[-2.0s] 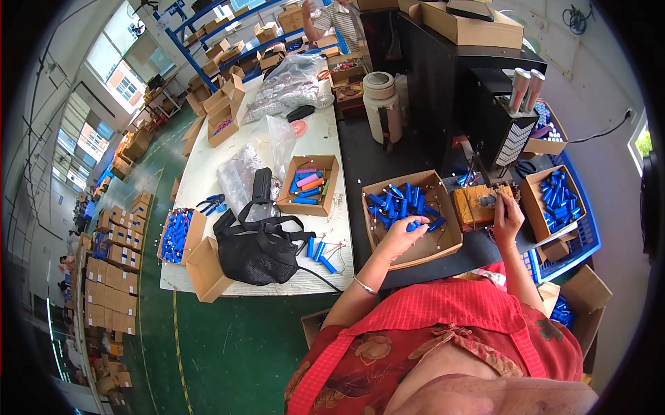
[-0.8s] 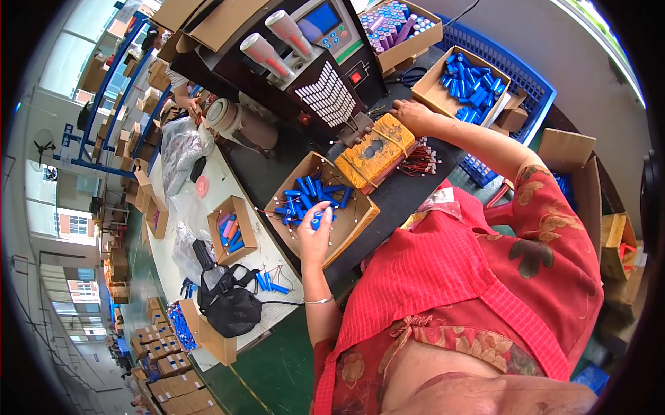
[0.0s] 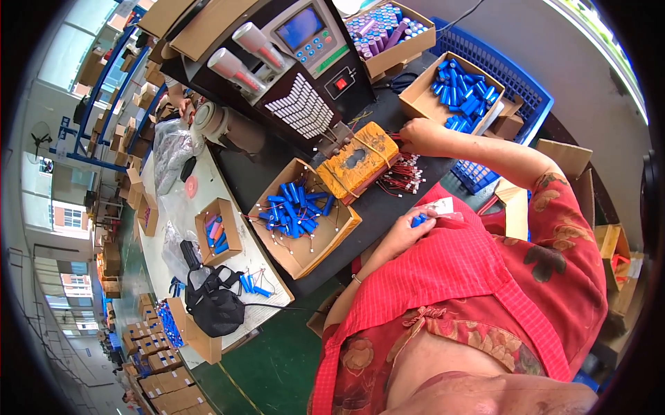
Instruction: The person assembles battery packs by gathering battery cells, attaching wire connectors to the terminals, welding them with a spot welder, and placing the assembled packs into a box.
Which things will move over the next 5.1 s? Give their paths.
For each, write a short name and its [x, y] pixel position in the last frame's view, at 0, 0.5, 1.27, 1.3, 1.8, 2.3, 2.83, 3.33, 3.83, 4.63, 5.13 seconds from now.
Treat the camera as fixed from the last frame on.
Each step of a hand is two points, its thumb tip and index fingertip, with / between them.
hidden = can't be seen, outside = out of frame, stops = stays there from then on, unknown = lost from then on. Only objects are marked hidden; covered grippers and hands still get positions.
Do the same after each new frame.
blue battery cell: hidden hidden [351, 188] [351, 186] [348, 192] [345, 178] stops
blue battery cell: [419, 220] [405, 232] [345, 198] [346, 197] [343, 204] [340, 191] stops
red-black wire with white connector: [395, 136] [396, 144] [399, 161] [399, 169] [366, 197] [360, 178] [362, 158] stops
left hand: [433, 222]/[435, 216] [414, 235]/[418, 227] [359, 190]/[353, 174] [358, 191]/[353, 175] [359, 194]/[352, 182] [356, 180]/[350, 169] stops
right hand: [407, 149]/[411, 142] [414, 138]/[413, 137] [412, 167]/[405, 157] [412, 175]/[404, 166] [374, 205]/[368, 199] [367, 178]/[370, 177] [370, 157]/[374, 160] stops

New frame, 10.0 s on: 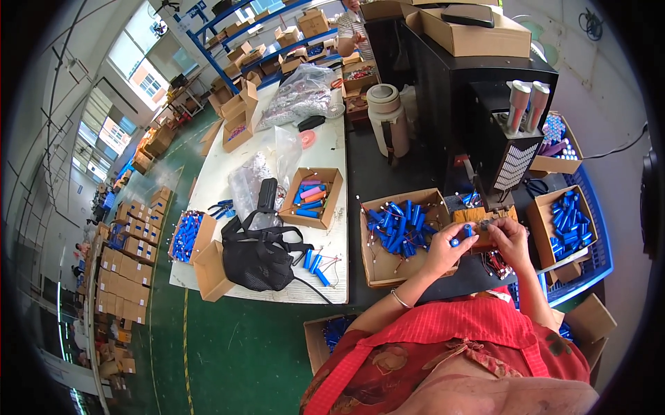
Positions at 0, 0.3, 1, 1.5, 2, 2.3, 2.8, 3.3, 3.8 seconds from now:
blue battery cell: [469, 230] [469, 228] [465, 225] [483, 218] [483, 218] [486, 211] [483, 218] stops
blue battery cell: [455, 242] [454, 239] [448, 237] [469, 229] [471, 228] [473, 222] [470, 228] stops
red-black wire with white connector: [484, 224] [484, 221] [482, 222] [492, 217] [491, 216] [493, 209] [499, 225] [497, 228] [496, 231]
left hand: [475, 238]/[472, 225] [474, 235]/[471, 223] [469, 231]/[467, 221] [483, 224]/[481, 213] [483, 224]/[482, 212] [487, 217]/[486, 209] [485, 224]/[481, 213] [486, 223]/[485, 210] [486, 225]/[479, 213]
right hand: [492, 227]/[491, 231] [491, 224]/[491, 229] [489, 224]/[489, 227] [498, 218]/[496, 225] [495, 216]/[493, 224] [497, 211]/[494, 219] [503, 230]/[502, 235] unknown

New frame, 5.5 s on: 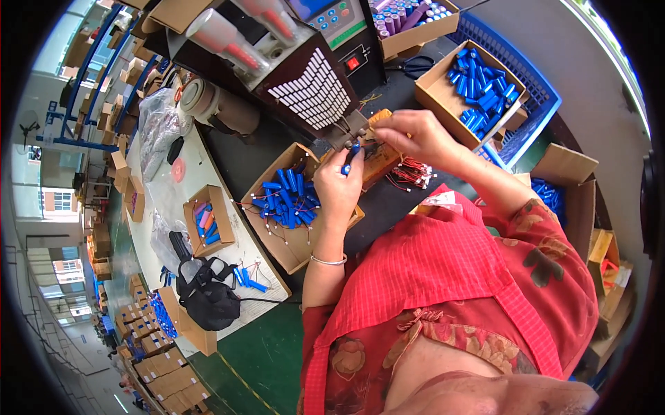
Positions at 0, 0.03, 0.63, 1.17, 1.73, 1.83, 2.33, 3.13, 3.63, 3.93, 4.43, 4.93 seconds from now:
blue battery cell: [346, 168] [344, 170] [299, 191] [374, 163] [379, 177] [379, 180] [364, 177] [360, 152] [361, 146] [361, 145] [360, 161] [359, 150]
red-black wire with white connector: hidden hidden [414, 124] [431, 147] [389, 176] [389, 179] [380, 175] [371, 140] [367, 137] [367, 138] [381, 159] [370, 144]
left hand: [360, 153]/[356, 147] [357, 156]/[354, 149] [307, 191]/[302, 180] [384, 170]/[374, 147] [386, 186]/[383, 167] [384, 187]/[381, 169] [373, 180]/[367, 164] [366, 158]/[356, 146] [364, 151]/[359, 143] [363, 151]/[357, 143] [363, 174]/[356, 162] [362, 155]/[357, 148]
right hand: [387, 132]/[385, 124] [391, 122]/[389, 116] [426, 129]/[428, 127] [440, 147]/[439, 141] [394, 187]/[391, 184] [393, 189]/[392, 185] [385, 176]/[388, 178] [381, 141]/[384, 146] [367, 139]/[372, 145] [370, 142]/[370, 143] [393, 161]/[391, 163] [377, 144]/[380, 151]

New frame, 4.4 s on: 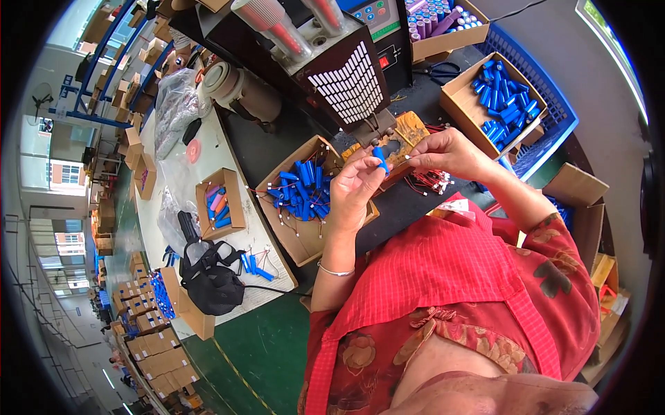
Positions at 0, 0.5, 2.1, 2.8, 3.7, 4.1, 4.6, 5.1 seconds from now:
handful of blue battery cells: hidden hidden hidden [458, 201] [452, 185] [446, 201] [444, 200] [433, 208]
red-black wire with white connector: [401, 160] [392, 144] hidden hidden hidden hidden hidden hidden
left hand: [382, 173]/[376, 161] [382, 154]/[378, 146] [407, 202]/[411, 196] [469, 213]/[468, 196] [453, 174]/[464, 174] [455, 202]/[453, 185] [449, 199]/[449, 186] [440, 202]/[441, 191]
right hand: [413, 163]/[411, 165] [399, 145]/[401, 152] [491, 139]/[480, 130] [476, 124]/[482, 119] [477, 181]/[478, 165] [488, 130]/[493, 126] [482, 130]/[483, 122] [456, 164]/[451, 159]

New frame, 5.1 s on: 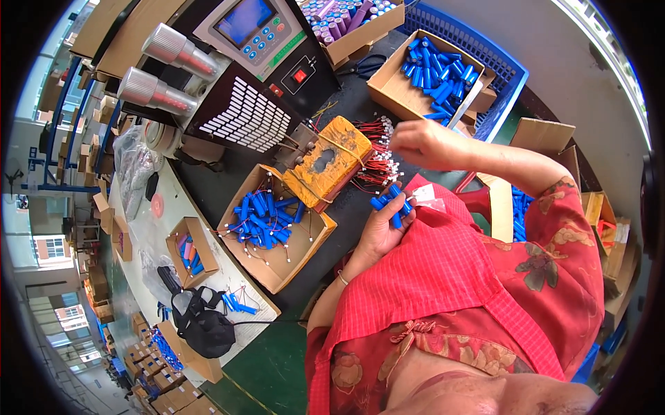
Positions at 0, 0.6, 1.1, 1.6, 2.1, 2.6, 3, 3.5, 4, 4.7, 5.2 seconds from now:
handful of blue battery cells: [392, 204] [395, 224] [337, 199] [318, 187] [312, 170] [312, 167] [297, 186] [315, 173] [304, 180] [276, 223] [324, 187]
red-black wire with white connector: hidden [372, 107] [389, 183] [348, 165] [325, 151] [322, 152] [341, 174] [327, 147] [319, 151] hidden hidden
red-black wire with white connector: hidden hidden hidden hidden hidden hidden hidden hidden hidden [373, 113] [379, 187]
left hand: [397, 197]/[397, 185] [415, 230]/[413, 221] [355, 192]/[343, 179] [336, 177]/[321, 170] [325, 162]/[313, 156] [324, 162]/[312, 156] [312, 182]/[306, 167] [325, 165]/[314, 157] [320, 168]/[310, 165] [267, 216]/[272, 204] [345, 179]/[334, 168]
right hand: [402, 155]/[395, 151] [382, 108]/[385, 105] [398, 185]/[399, 186] [355, 161]/[357, 166] [330, 155]/[336, 163] [328, 153]/[331, 160] [350, 163]/[350, 166] [329, 151]/[336, 160] [323, 143]/[328, 156] [391, 113]/[396, 115] [398, 189]/[399, 187]

